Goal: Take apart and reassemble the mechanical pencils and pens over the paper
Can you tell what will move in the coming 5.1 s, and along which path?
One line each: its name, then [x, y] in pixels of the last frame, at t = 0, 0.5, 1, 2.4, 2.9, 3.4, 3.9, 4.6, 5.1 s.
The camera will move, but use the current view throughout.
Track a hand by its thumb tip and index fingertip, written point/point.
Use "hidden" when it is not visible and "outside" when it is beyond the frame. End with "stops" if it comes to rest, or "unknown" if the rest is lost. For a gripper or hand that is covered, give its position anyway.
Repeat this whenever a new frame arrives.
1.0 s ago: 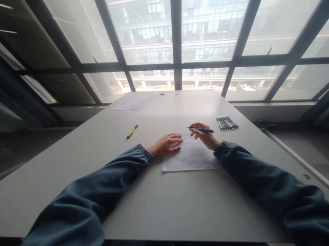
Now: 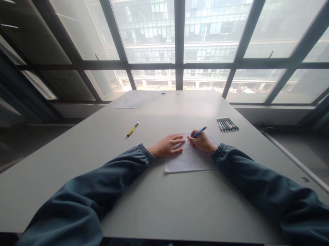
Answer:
blue pen: [198, 133] [201, 135] [189, 137] [237, 121] stops
yellow pen with black grip: [133, 130] [133, 130] [133, 130] [133, 130] [133, 130] [133, 130] [144, 131] [164, 132] [184, 131]
left hand: [182, 151]/[186, 142] [182, 148]/[185, 138] [186, 154]/[191, 149] [182, 145]/[188, 140] [181, 145]/[187, 138] [181, 144]/[188, 139] [142, 123]/[141, 122] [166, 124]/[167, 122] [176, 131]/[175, 129]
right hand: [187, 137]/[191, 139] [190, 132]/[190, 133] [190, 140]/[184, 129] [235, 121]/[238, 124] [234, 123]/[235, 124] [239, 119]/[238, 122] [228, 114]/[224, 116] [191, 129]/[191, 134] [193, 131]/[191, 134]

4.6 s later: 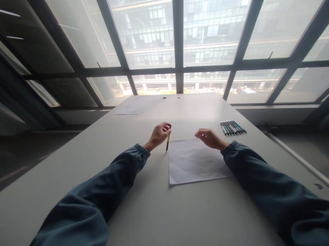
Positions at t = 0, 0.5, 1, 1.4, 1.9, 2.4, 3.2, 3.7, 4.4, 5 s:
yellow pen with black grip: [169, 139] [190, 137] [189, 134] [191, 135] stops
left hand: [170, 130]/[171, 127] [181, 136]/[180, 134] [178, 134]/[178, 132] [178, 138]/[179, 136] [178, 139]/[178, 137] [177, 138]/[178, 137] [177, 137]/[178, 136] [178, 137]/[178, 136] stops
right hand: [196, 134]/[196, 139] [198, 136]/[196, 139] [200, 136]/[199, 137] [202, 136]/[201, 135] [202, 136]/[202, 136] [203, 136]/[203, 136] [203, 135]/[203, 136] stops

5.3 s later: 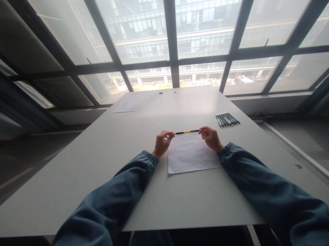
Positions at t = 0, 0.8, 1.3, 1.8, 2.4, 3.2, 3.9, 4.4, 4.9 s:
left hand: [175, 134]/[175, 135] [174, 134]/[174, 138] [173, 133]/[174, 139] [173, 134]/[173, 140] [173, 134]/[173, 143] [173, 134]/[173, 144] [173, 135]/[172, 144] [173, 135]/[172, 145] [175, 137]/[175, 137]
right hand: [199, 130]/[199, 133] [199, 130]/[200, 135] [199, 131]/[200, 137] [199, 131]/[200, 138] [199, 131]/[200, 139] [199, 132]/[201, 140] [199, 132]/[201, 140] [199, 132]/[202, 140] [198, 129]/[197, 132]

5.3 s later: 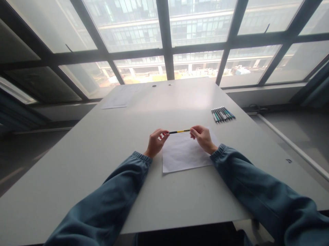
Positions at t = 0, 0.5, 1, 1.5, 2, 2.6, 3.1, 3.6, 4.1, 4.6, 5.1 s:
left hand: [169, 134]/[169, 134] [167, 135]/[167, 139] [167, 135]/[165, 141] [165, 134]/[163, 143] [170, 136]/[168, 132] [167, 134]/[167, 135] [166, 135]/[165, 141] [169, 136]/[168, 133] [168, 135]/[168, 136] [167, 135]/[167, 139] [166, 135]/[170, 135]

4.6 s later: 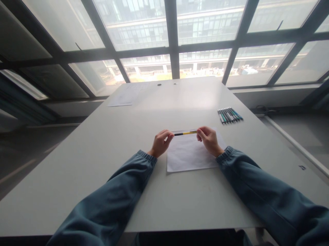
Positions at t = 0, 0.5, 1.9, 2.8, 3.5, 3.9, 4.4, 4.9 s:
yellow pen with black grip: [186, 133] [187, 133] [187, 132] [190, 133] [188, 134] [187, 134] [194, 129] [191, 127]
left hand: [173, 135]/[173, 139] [172, 135]/[176, 134] [174, 135]/[175, 139] [173, 136]/[175, 134] [176, 137]/[177, 137] [176, 135]/[176, 137] [167, 129]/[167, 131] [170, 131]/[170, 133]
right hand: [198, 129]/[198, 133] [198, 129]/[198, 132] [198, 129]/[199, 132] [201, 128]/[201, 131] [198, 129]/[199, 132] [197, 130]/[197, 131] [204, 127]/[203, 128] [200, 129]/[198, 128]

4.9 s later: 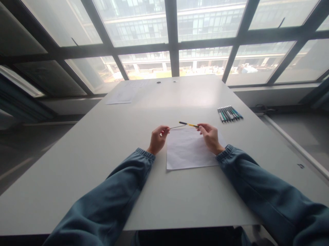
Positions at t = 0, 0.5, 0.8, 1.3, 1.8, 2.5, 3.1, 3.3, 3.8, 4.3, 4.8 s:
yellow pen with black grip: [190, 125] [186, 134] stops
thin ink refill: [178, 127] [183, 133] [185, 134] [183, 133] [187, 130] [185, 140] [185, 140] [185, 140] [185, 140] [188, 132] [187, 132]
left hand: [169, 129]/[169, 130] [175, 134]/[176, 136] [176, 134]/[176, 136] [174, 133]/[175, 134] [174, 136]/[175, 137] [175, 135]/[176, 135] [172, 132]/[174, 132] [174, 134]/[176, 133] [175, 137]/[175, 137] [173, 131]/[173, 132] [174, 132]/[174, 133]
right hand: [199, 127]/[197, 125] [195, 134]/[191, 133] [198, 131]/[191, 130] [192, 133]/[191, 135] [195, 131]/[193, 133] [192, 137]/[190, 139] [196, 132]/[192, 132] [192, 135]/[191, 136] [192, 138]/[191, 140] [195, 132]/[193, 135] [194, 132]/[193, 135]

